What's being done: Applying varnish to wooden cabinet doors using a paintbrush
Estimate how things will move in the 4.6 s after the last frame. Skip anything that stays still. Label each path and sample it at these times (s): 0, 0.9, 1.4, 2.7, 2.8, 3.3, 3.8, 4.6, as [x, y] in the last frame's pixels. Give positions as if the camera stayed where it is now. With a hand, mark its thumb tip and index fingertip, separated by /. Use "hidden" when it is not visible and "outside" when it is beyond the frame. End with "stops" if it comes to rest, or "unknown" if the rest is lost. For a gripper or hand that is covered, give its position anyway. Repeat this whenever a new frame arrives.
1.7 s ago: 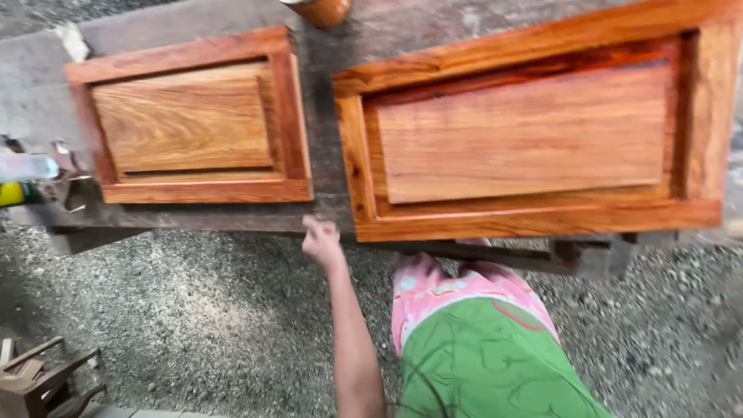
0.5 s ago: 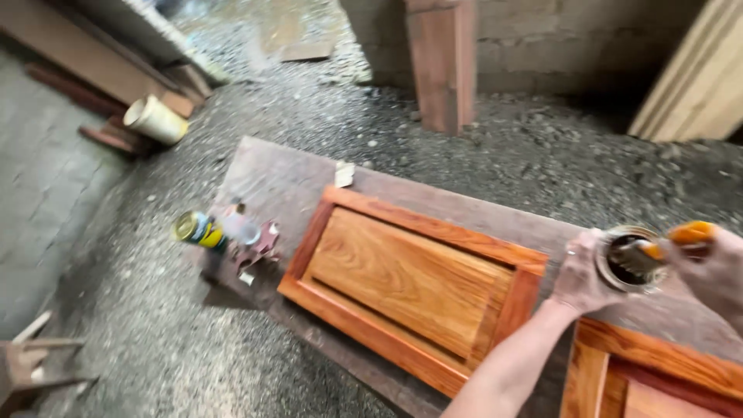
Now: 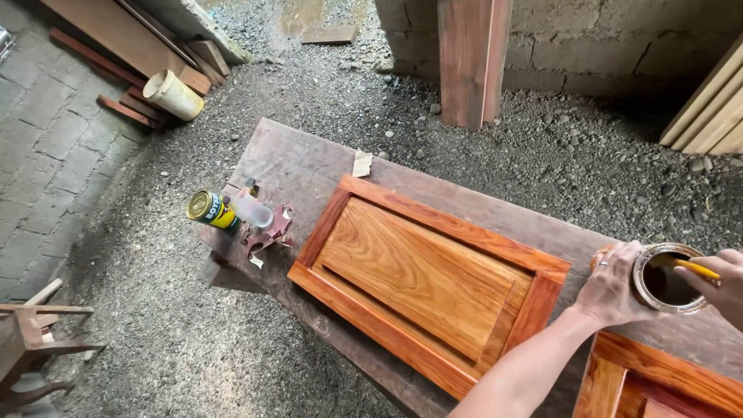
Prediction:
yellow-handled paintbrush: [687, 267] [675, 268] [676, 269] [742, 293] outside [721, 272] outside [727, 302]
left hand: [661, 313]/[638, 247] [659, 317]/[635, 249] [660, 315]/[634, 247] [675, 308]/[639, 247] [673, 310]/[637, 246] [679, 310]/[637, 247] stops
right hand: [681, 269]/[688, 264] [662, 267]/[669, 269] [666, 263]/[681, 277] [737, 286]/outside outside [711, 242]/[735, 262] outside [706, 299]/[729, 308]

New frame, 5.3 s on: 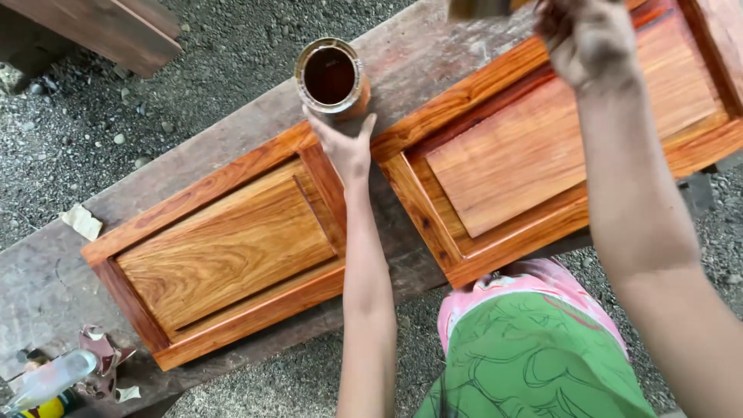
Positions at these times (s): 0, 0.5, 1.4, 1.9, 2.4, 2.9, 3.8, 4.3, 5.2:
yellow-handled paintbrush: [520, 6] [537, 204] [505, 244] [539, 172] [531, 175] [524, 179] [494, 196] [670, 119] [619, 178]
left hand: [373, 119]/[304, 113] [433, 273]/[417, 271] [447, 274]/[451, 271] [437, 265]/[439, 260] [429, 278]/[433, 271] [432, 277]/[436, 269] [435, 281]/[430, 268] [435, 277]/[433, 269] [430, 272]/[428, 267]
right hand: [552, 1]/[557, 9] [526, 201]/[534, 196] [494, 232]/[502, 237] [528, 167]/[545, 173] unknown

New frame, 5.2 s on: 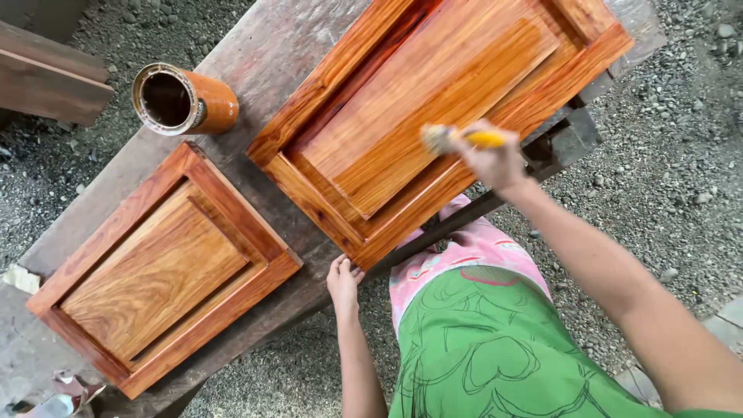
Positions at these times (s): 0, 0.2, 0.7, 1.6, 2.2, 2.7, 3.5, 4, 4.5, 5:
yellow-handled paintbrush: [464, 138] [566, 54] [549, 79] [539, 63] [384, 225] [380, 235] [425, 167] [415, 144] [424, 105] [372, 169]
right hand: [454, 140]/[459, 145] [560, 45]/[561, 52] [535, 84]/[539, 82] [528, 65]/[532, 66] [388, 226]/[379, 227] [375, 232]/[377, 235] [414, 161]/[422, 164] [414, 138]/[415, 130] [412, 98]/[420, 102] [382, 169]/[373, 172]

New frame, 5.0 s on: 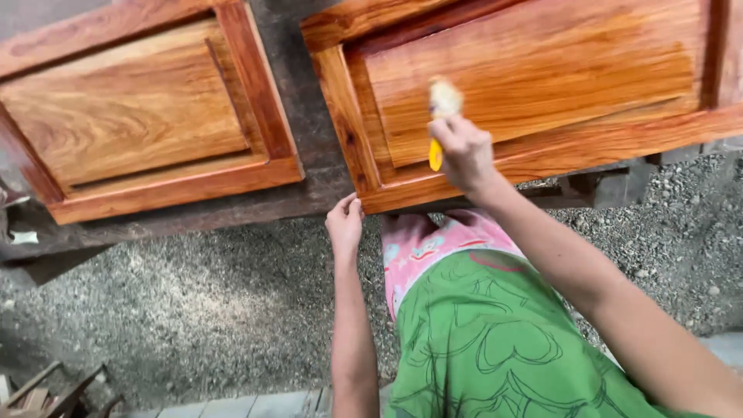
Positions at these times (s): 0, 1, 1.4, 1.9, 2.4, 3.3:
yellow-handled paintbrush: [440, 125] [469, 67] [389, 89] [509, 15] [447, 41] [416, 101]
left hand: [357, 205]/[356, 199] [346, 198]/[355, 195] stops
right hand: [448, 130]/[440, 129] [455, 55]/[469, 58] [393, 89]/[388, 90] [499, 7]/[503, 23] [430, 32]/[441, 38] [419, 104]/[413, 103]

